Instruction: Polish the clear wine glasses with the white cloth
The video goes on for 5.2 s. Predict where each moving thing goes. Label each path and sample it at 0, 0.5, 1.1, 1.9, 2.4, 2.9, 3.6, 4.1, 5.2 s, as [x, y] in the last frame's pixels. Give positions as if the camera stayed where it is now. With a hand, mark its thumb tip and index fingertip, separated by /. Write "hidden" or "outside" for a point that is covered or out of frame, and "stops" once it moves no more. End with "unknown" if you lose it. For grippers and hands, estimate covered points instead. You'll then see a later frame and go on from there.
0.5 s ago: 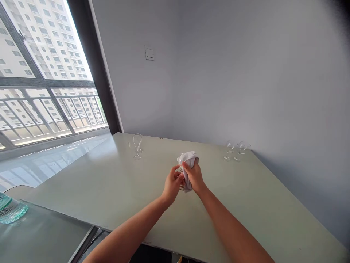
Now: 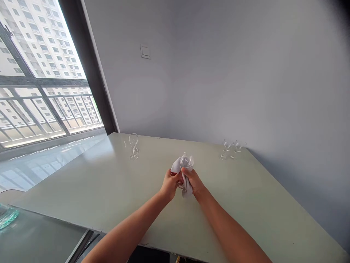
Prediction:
white cloth: [183, 172] [185, 185] [184, 172] [190, 173] [177, 174] [181, 178] [199, 188] [199, 188] [208, 186]
clear wine glass: [185, 167] [187, 166] [177, 162] [175, 156] [169, 153] [170, 154] [213, 150] [217, 145] [213, 147]
left hand: [183, 171]/[179, 174] [175, 158]/[180, 157] [183, 158]/[176, 154] [183, 162]/[186, 165] [174, 157]/[175, 161] [178, 158]/[179, 162] [214, 156]/[211, 156] [217, 152]/[214, 150] [141, 151]/[137, 150]
right hand: [184, 168]/[180, 171] [188, 170]/[177, 174] [179, 173]/[180, 175] [192, 163]/[186, 167] [178, 178]/[178, 180] [177, 174]/[178, 177] [200, 187]/[203, 191] [200, 189]/[204, 193] [211, 179]/[212, 177]

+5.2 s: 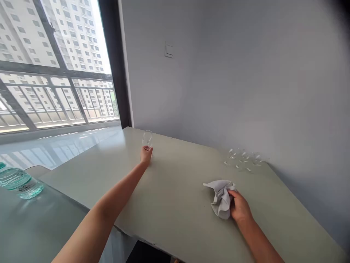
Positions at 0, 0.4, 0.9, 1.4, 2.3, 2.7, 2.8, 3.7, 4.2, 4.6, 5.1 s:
white cloth: [221, 197] [225, 171] [201, 180] [204, 188] [208, 197] [219, 194] [222, 182] [204, 187] [208, 192] [206, 195] [218, 185]
clear wine glass: [147, 147] [191, 163] [194, 173] [200, 177] [203, 181] [194, 180] [192, 173] [205, 173] [210, 169] [202, 171] [195, 164]
left hand: [154, 149]/[150, 147] [190, 168]/[188, 162] [190, 172]/[192, 165] [195, 175]/[199, 171] [198, 184]/[192, 183] [191, 182]/[186, 185] [189, 177]/[185, 179] [197, 180]/[200, 170] [200, 173]/[204, 171] [204, 181]/[205, 175] [199, 171]/[194, 161]
right hand: [226, 191]/[227, 188] [224, 178]/[226, 172] [201, 185]/[198, 177] [211, 179]/[207, 182] [208, 194]/[203, 185] [221, 189]/[216, 187] [220, 181]/[217, 177] [213, 178]/[203, 178] [208, 180]/[204, 184] [203, 186]/[202, 187] [216, 179]/[215, 183]

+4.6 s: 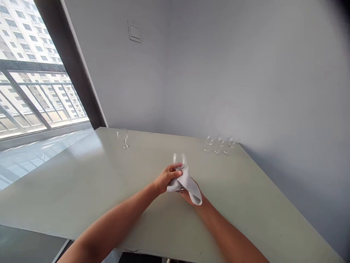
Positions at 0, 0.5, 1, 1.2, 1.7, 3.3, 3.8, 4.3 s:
white cloth: [186, 186] [197, 173] [191, 195] [184, 193] [190, 177] [193, 181] [192, 180] [191, 183]
clear wine glass: [179, 164] [171, 159] [180, 172] [175, 172] [171, 160] [199, 141] stops
left hand: [182, 173]/[184, 166] [177, 164]/[172, 155] [185, 178]/[181, 173] [182, 174]/[178, 170] [166, 162]/[168, 160] [201, 145]/[199, 143] [168, 152]/[165, 148] [129, 144]/[121, 141]
right hand: [183, 177]/[182, 178] [195, 168]/[194, 172] [186, 171]/[185, 180] [183, 172]/[181, 179] [192, 172]/[191, 170] [198, 166]/[196, 169] [197, 173]/[199, 172] [197, 172]/[198, 170]

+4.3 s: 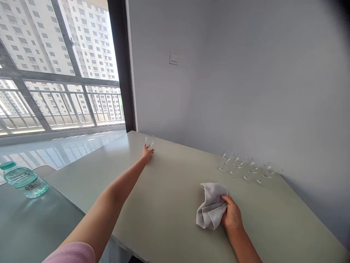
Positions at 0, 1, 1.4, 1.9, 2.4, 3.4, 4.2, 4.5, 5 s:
white cloth: [212, 206] [202, 199] [204, 195] [205, 201] [206, 198] [207, 193] [209, 188] [207, 190] [202, 203]
clear wine glass: [149, 145] [196, 185] [198, 190] [200, 195] [201, 191] [199, 191] [200, 191] [202, 187] [208, 187]
left hand: [154, 149]/[147, 144] [188, 182]/[187, 181] [190, 185]/[194, 183] [196, 198]/[195, 194] [196, 194]/[196, 188] [193, 196]/[191, 195] [195, 199]/[193, 198] [198, 191]/[198, 186] [198, 199]/[204, 185]
right hand: [221, 195]/[222, 193] [198, 200]/[195, 189] [200, 202]/[196, 193] [205, 206]/[200, 203] [209, 199]/[204, 196] [207, 204]/[207, 205] [205, 192]/[200, 189] [219, 187]/[209, 184] [203, 191]/[197, 187]

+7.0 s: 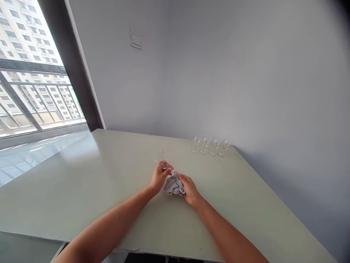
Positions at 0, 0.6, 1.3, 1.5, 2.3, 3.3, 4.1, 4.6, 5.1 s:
white cloth: [174, 184] [177, 179] [171, 191] [172, 190] [178, 174] [179, 180] [153, 179] [162, 152] [121, 172]
clear wine glass: [164, 161] [162, 160] [183, 144] [185, 143] stops
left hand: [172, 168]/[168, 165] [169, 165]/[171, 169] [184, 148]/[184, 149] [187, 146]/[186, 147] [175, 153]/[175, 150] [180, 172]/[176, 170] [135, 168]/[135, 164] [131, 166]/[131, 161] [125, 168]/[125, 165]
right hand: [178, 173]/[176, 180] [182, 170]/[181, 177] [174, 181]/[180, 186] [174, 182]/[180, 187] [185, 170]/[181, 175] [186, 179]/[183, 173] [158, 178]/[160, 168] [155, 152]/[161, 148] [113, 186]/[115, 174]

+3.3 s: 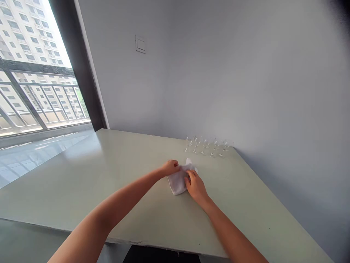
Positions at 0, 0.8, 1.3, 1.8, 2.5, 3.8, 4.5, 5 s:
white cloth: [180, 178] [155, 177] [164, 152] [124, 170] [243, 185] [187, 187] [183, 185] [186, 189]
clear wine glass: [189, 145] [189, 145] [189, 145] [189, 145] [189, 145] [168, 141] [125, 136] [130, 134]
left hand: [181, 171]/[177, 169] [138, 165]/[138, 162] [135, 163]/[135, 159] [130, 165]/[129, 162] [134, 166]/[134, 163] [169, 146]/[169, 145] [126, 144]/[123, 140] [186, 151]/[185, 146]
right hand: [187, 177]/[184, 172] [160, 176]/[162, 167] [157, 152]/[163, 148] [117, 183]/[119, 172] [229, 181]/[232, 176] [184, 189]/[178, 190] stops

